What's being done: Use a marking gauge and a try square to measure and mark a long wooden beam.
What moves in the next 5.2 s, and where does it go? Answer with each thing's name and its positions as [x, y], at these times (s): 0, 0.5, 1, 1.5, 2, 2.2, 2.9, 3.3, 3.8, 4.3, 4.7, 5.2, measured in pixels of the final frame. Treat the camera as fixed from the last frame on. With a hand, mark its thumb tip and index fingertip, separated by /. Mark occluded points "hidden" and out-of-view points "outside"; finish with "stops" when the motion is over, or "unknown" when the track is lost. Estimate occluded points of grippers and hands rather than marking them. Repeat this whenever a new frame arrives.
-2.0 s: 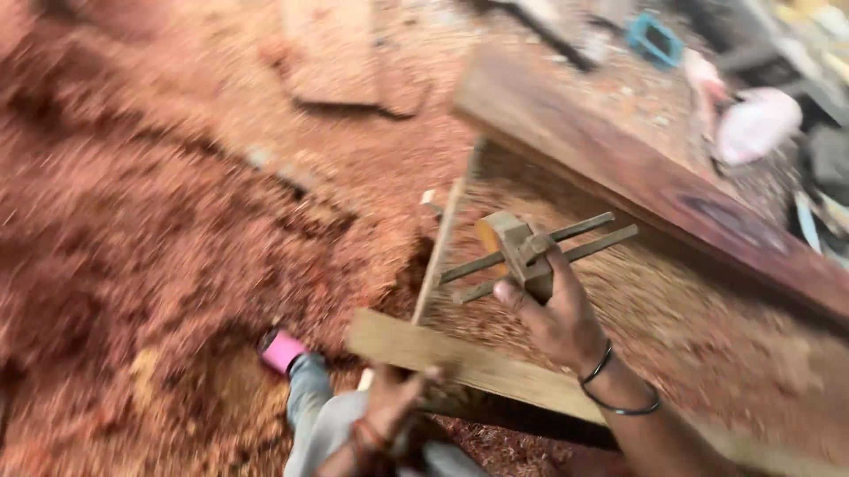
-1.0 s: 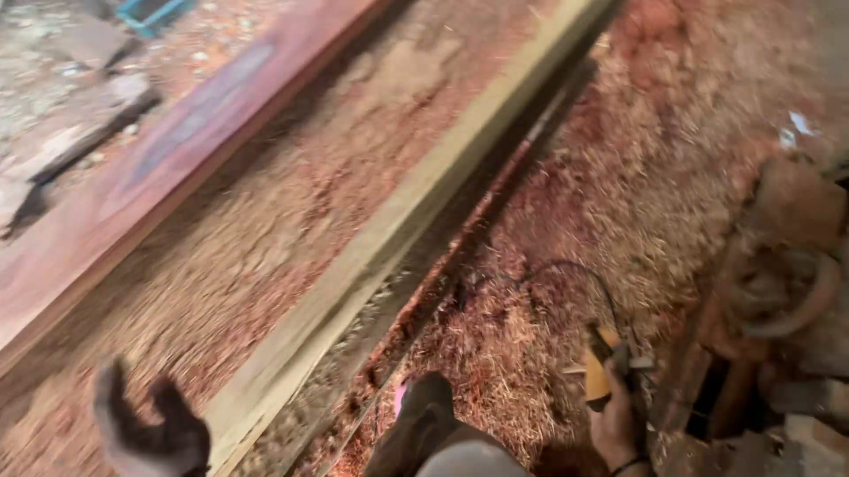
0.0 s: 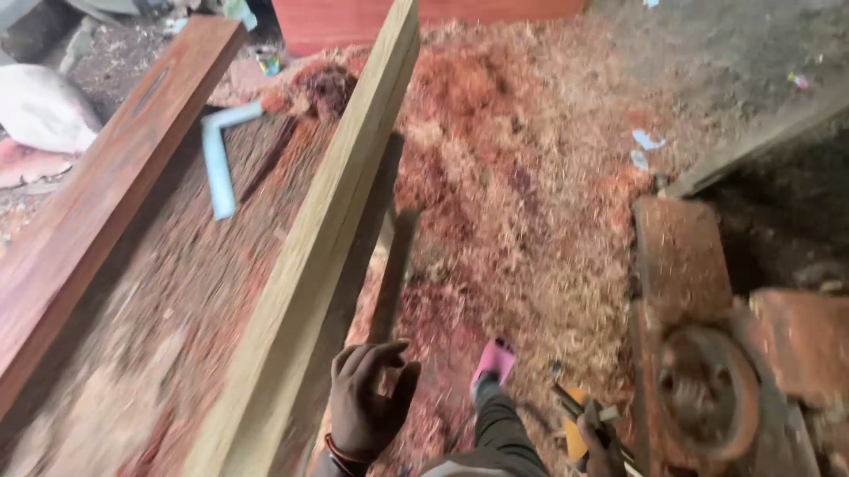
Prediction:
wooden marking gauge: [585, 427] [613, 231] [562, 97] [434, 34] [420, 29] [427, 54] [431, 69] [438, 60] [437, 36] [430, 86] [431, 79] [434, 59]
long pale wooden beam: [308, 252] [308, 252] [308, 252] [308, 252] outside outside [474, 8] stops
left hand: [413, 361]/[402, 339] [509, 147]/[495, 129] [459, 14]/[444, 3] outside outside/[432, 11] outside/[446, 12] [470, 15]/[459, 28] stops
right hand: [584, 409]/[593, 401] [622, 229]/[616, 225] [569, 90]/[561, 91] [444, 31]/[431, 37] [439, 35]/[409, 20] [448, 63]/[420, 45] [449, 84]/[426, 63] [450, 78]/[439, 51] [450, 59]/[442, 32] [446, 97]/[425, 80] [448, 89]/[421, 73] [448, 80]/[436, 50]

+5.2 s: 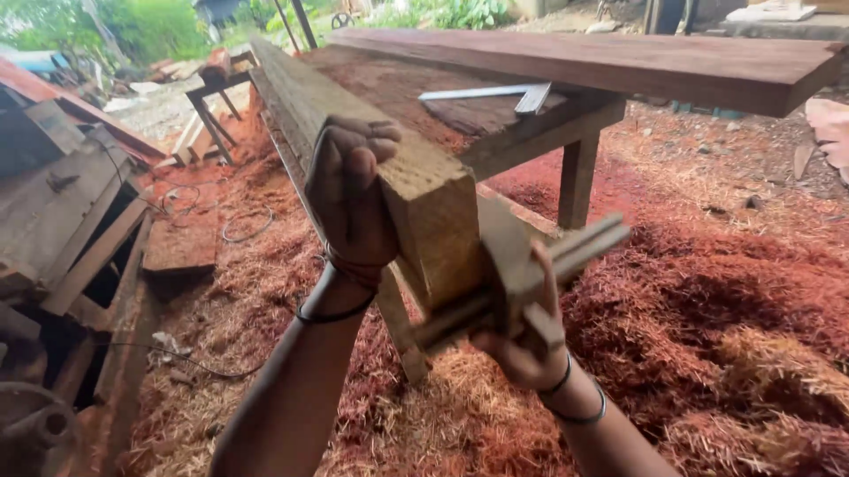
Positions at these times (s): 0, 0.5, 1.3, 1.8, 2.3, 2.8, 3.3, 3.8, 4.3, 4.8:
wooden marking gauge: [515, 278] [504, 168] [494, 160] [514, 284] [508, 201] [528, 265] [592, 145] outside hidden outside
long pale wooden beam: [325, 113] [329, 116] [326, 121] [330, 119] [323, 120] [343, 124] [325, 109] [414, 55] [454, 140] [453, 173]
left hand: [362, 151]/[387, 155] [362, 157]/[385, 156] [363, 161]/[383, 166] [372, 161]/[394, 164] [365, 182]/[390, 166] [386, 162]/[406, 166] [385, 207]/[393, 214] [467, 225]/[461, 222] [508, 322]/[520, 316] [535, 382]/[544, 373]
right hand: [476, 335]/[533, 285] [462, 250]/[488, 202] [461, 250]/[519, 188] [473, 342]/[528, 309] [473, 280]/[529, 234] [481, 321]/[539, 293] [548, 241]/[607, 195] unknown

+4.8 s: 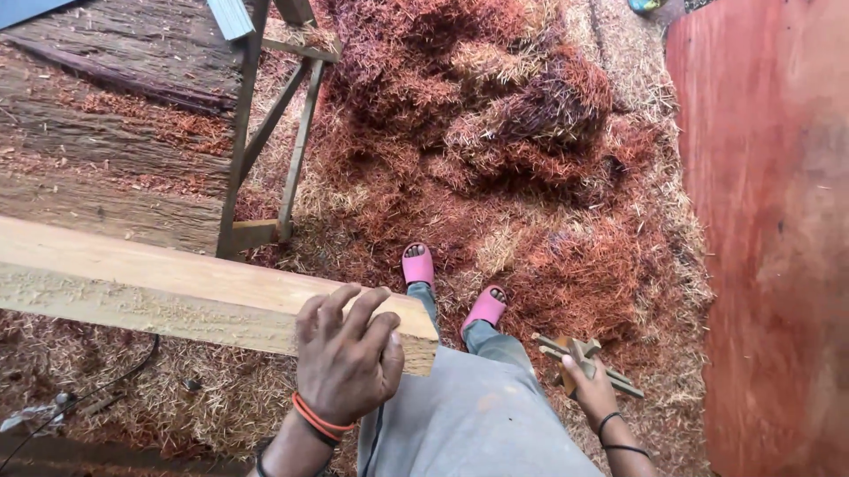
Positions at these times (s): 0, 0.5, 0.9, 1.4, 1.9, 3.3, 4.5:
wooden marking gauge: [580, 362] [580, 344] [582, 326] [587, 272] [558, 206] [498, 206] [448, 201]
long pale wooden beam: [192, 291] [195, 282] [131, 288] [6, 314] [5, 342] outside outside
left hand: [393, 334]/[390, 318] [396, 329]/[390, 314] [368, 347]/[361, 348] [266, 422]/[288, 393] [306, 435]/[314, 405] [249, 396]/[279, 396] [246, 405]/[217, 430]
right hand: [567, 358]/[577, 351] [562, 338]/[568, 335] [564, 320]/[572, 318] [565, 263]/[576, 267] [536, 219]/[544, 210] [484, 226]/[497, 202] [437, 225]/[441, 203]

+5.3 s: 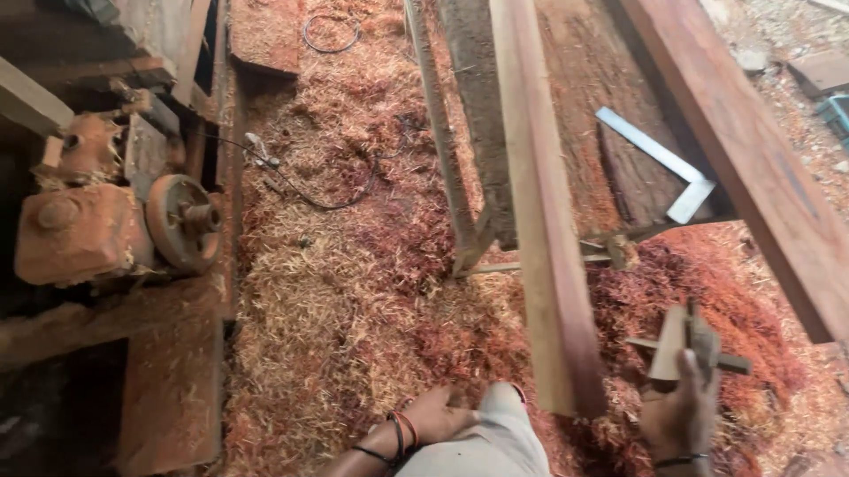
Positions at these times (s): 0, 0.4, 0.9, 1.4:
wooden marking gauge: [687, 350] [646, 232] outside outside
left hand: [478, 425]/[465, 394] [367, 311]/[367, 289] [321, 233]/[314, 229] [272, 132]/[263, 136]
right hand: [684, 353]/[692, 332] [633, 231]/[655, 219] outside outside

